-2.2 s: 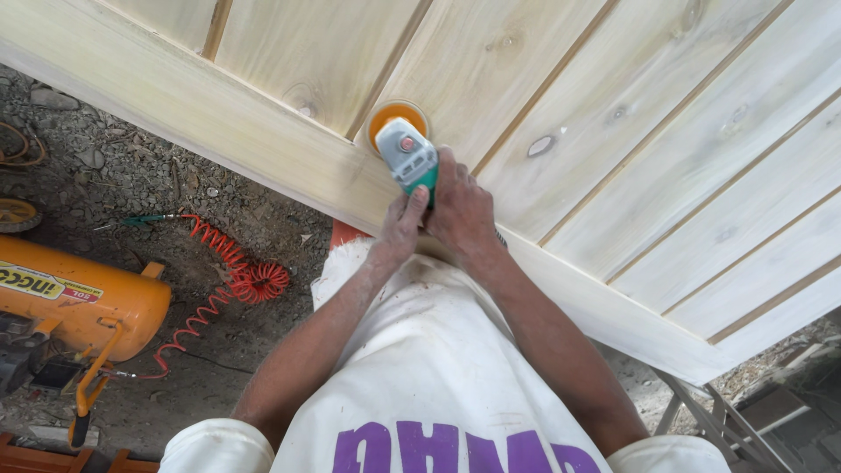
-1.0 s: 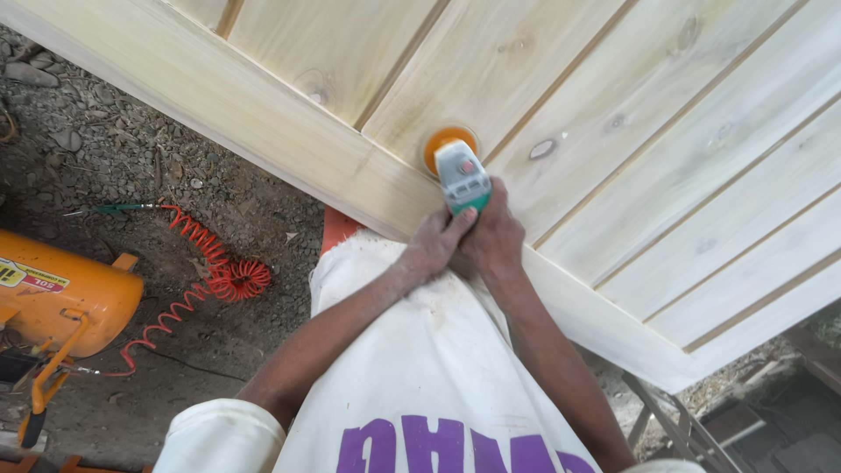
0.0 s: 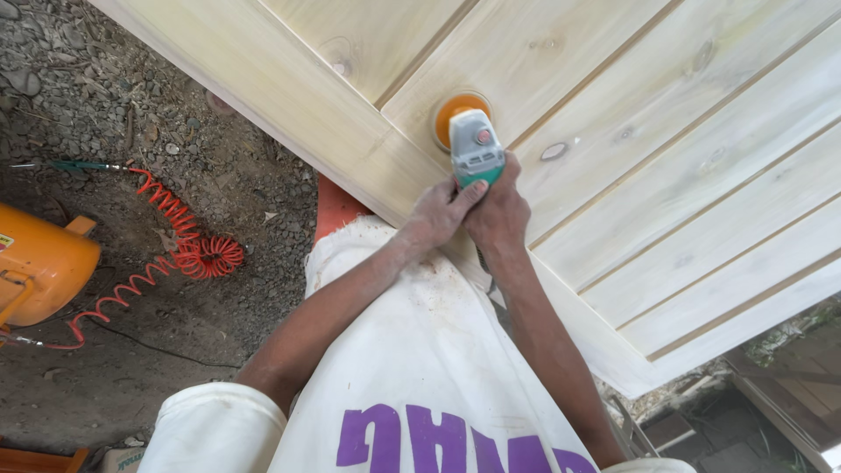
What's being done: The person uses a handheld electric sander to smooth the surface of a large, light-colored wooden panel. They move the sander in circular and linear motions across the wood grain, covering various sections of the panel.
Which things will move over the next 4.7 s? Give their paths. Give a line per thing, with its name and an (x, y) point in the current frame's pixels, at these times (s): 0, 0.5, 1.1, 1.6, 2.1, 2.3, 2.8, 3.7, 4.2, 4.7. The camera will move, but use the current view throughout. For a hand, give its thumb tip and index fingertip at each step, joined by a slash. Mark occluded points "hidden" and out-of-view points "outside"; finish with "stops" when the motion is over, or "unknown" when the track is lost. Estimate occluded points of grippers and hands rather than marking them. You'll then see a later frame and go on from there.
green and grey electric sander with orange disc: (478, 160) (429, 133) (467, 186) (529, 175) (478, 172) (462, 163) (498, 196) (580, 128) outside (761, 21)
left hand: (482, 186)/(475, 187) (434, 159)/(436, 168) (475, 209)/(471, 207) (533, 200)/(513, 200) (483, 199)/(476, 205) (470, 193)/(468, 198) (501, 218)/(492, 217) (586, 155)/(567, 152) (521, 169)/(537, 117) (550, 5)/outside
right hand: (456, 185)/(505, 155) (424, 165)/(461, 124) (452, 206)/(494, 175) (507, 196)/(556, 174) (470, 200)/(509, 164) (459, 195)/(492, 155) (481, 214)/(526, 186) (563, 157)/(612, 124) (674, 37)/outside outside

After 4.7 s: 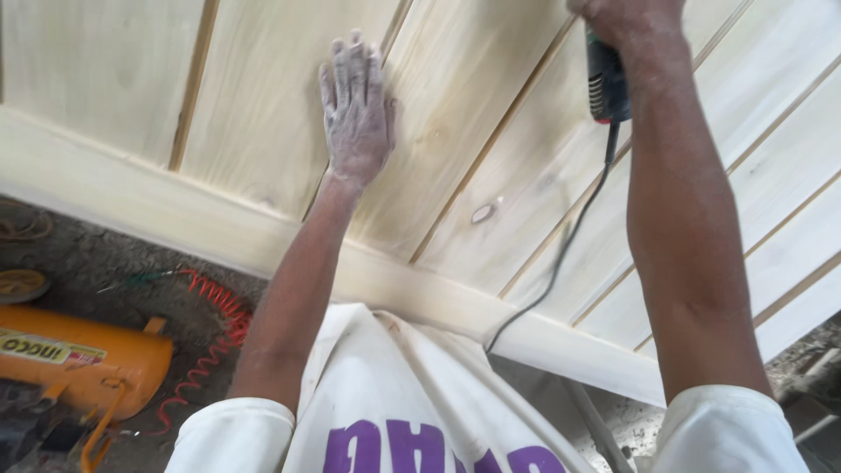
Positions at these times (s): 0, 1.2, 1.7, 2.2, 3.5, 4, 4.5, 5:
green and grey electric sander with orange disc: (606, 72) (359, 205) (436, 136) (371, 244) (382, 258) (312, 212) (383, 98) outside
left hand: (394, 109)/(370, 56) (369, 230)/(383, 211) (451, 155)/(456, 148) (380, 272)/(386, 250) (385, 288)/(393, 267) (328, 233)/(343, 220) (399, 119)/(406, 108) outside
right hand: (557, 17)/outside (379, 249)/(384, 198) (426, 172)/(458, 137) (365, 274)/(391, 230) (374, 289)/(402, 238) (323, 248)/(332, 189) (384, 135)/(407, 77) outside

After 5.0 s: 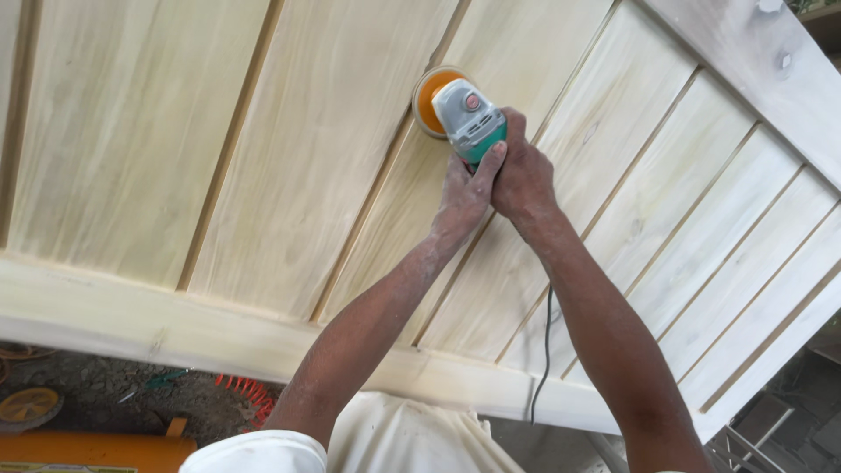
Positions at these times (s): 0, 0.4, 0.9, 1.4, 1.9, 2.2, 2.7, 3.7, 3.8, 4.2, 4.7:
green and grey electric sander with orange disc: (477, 131) (529, 24) outside (571, 55) outside (568, 15) outside (520, 37) (515, 41) outside outside
left hand: (501, 148)/(497, 142) (559, 35)/(541, 64) outside/(543, 6) (593, 75)/(535, 88) (564, 5)/(534, 22) (590, 36)/(540, 55) (565, 2)/(548, 18) (553, 55)/(529, 45) (551, 56)/(528, 44) outside/(560, 22) outside
right hand: (473, 154)/(502, 115) (523, 55)/(558, 14) outside (553, 80)/(600, 56) (520, 26)/outside (541, 46)/(594, 17) (519, 34)/outside (513, 69)/(557, 20) (513, 72)/(556, 19) (550, 11)/outside outside

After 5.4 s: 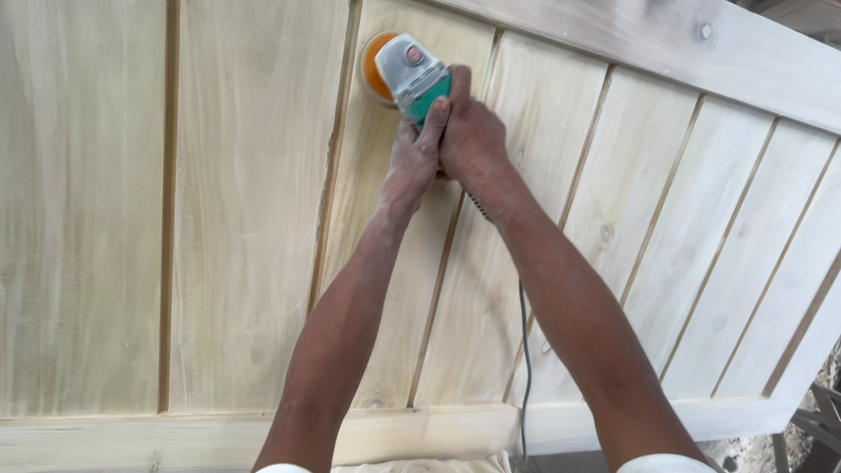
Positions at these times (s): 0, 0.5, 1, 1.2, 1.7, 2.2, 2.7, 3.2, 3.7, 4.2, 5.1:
green and grey electric sander with orange disc: (420, 88) (456, 62) (412, 171) (404, 117) (482, 93) (434, 79) (479, 177) (500, 115) (473, 185) (496, 109) (446, 381)
left hand: (442, 103)/(441, 117) (478, 78)/(477, 107) (437, 180)/(436, 165) (427, 137)/(425, 126) (501, 105)/(493, 128) (454, 102)/(452, 111) (499, 196)/(488, 193) (522, 132)/(504, 143) (499, 196)/(489, 193) (519, 124)/(507, 146) (469, 399)/(475, 387)
right hand: (424, 117)/(453, 81) (453, 90)/(490, 62) (428, 196)/(442, 144) (420, 161)/(438, 105) (475, 119)/(509, 82) (435, 117)/(466, 78) (472, 206)/(507, 166) (493, 150)/(529, 105) (479, 208)/(501, 163) (491, 141)/(523, 98) (471, 404)/(463, 347)

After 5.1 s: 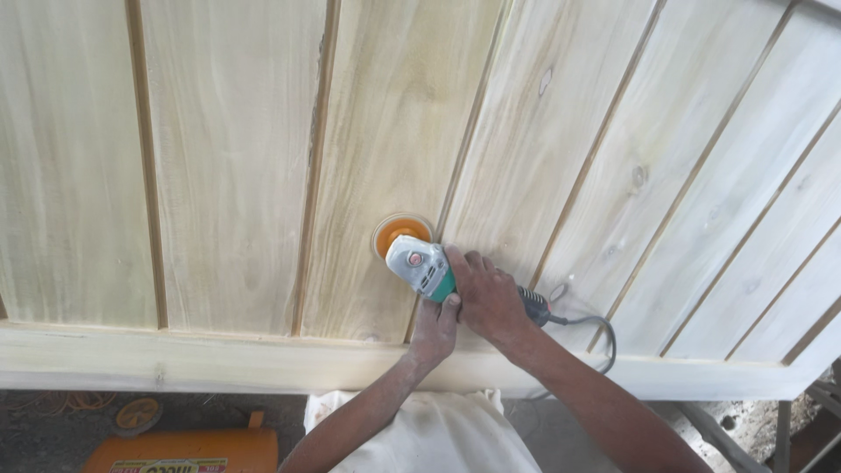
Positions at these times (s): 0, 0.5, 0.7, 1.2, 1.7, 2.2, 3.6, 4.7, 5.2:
green and grey electric sander with orange disc: (432, 277) (480, 71) outside (504, 57) (444, 292) (466, 247) (476, 236) (466, 311) (461, 315)
left hand: (455, 295)/(461, 283) (507, 92)/(512, 103) outside/(530, 34) (523, 81)/(510, 106) (464, 312)/(463, 297) (488, 267)/(489, 271) (493, 261)/(479, 241) (484, 331)/(475, 307) (478, 336)/(468, 314)
right hand: (457, 300)/(452, 245) (489, 116)/(503, 45) (503, 29)/outside (491, 93)/(536, 34) (460, 313)/(460, 267) (486, 273)/(482, 220) (482, 261)/(493, 216) (484, 328)/(480, 291) (475, 332)/(477, 295)

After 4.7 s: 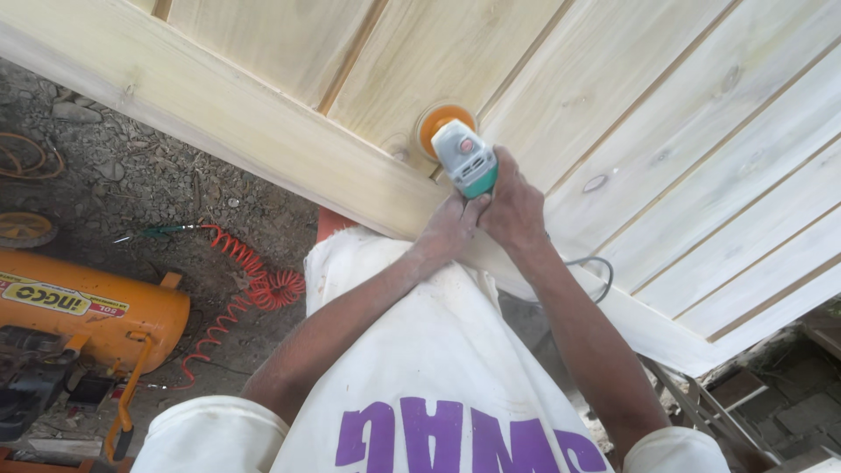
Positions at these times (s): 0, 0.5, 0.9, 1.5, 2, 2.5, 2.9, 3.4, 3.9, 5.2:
green and grey electric sander with orange disc: (473, 168) (466, 171) (466, 175) (420, 131) (409, 97) (410, 114) (437, 92) (414, 112) (394, 108) (405, 148)
left hand: (488, 193)/(480, 173) (478, 196)/(468, 180) (475, 201)/(463, 185) (435, 160)/(432, 157) (422, 124)/(421, 127) (423, 142)/(419, 141) (443, 124)/(439, 126) (425, 143)/(423, 147) (410, 138)/(412, 136) (423, 171)/(424, 178)
right hand: (486, 193)/(503, 143) (475, 194)/(496, 148) (463, 201)/(491, 158) (432, 164)/(447, 110) (421, 131)/(435, 73) (415, 145)/(435, 90) (434, 122)/(463, 74) (423, 144)/(443, 89) (411, 144)/(427, 85) (427, 171)/(437, 112)

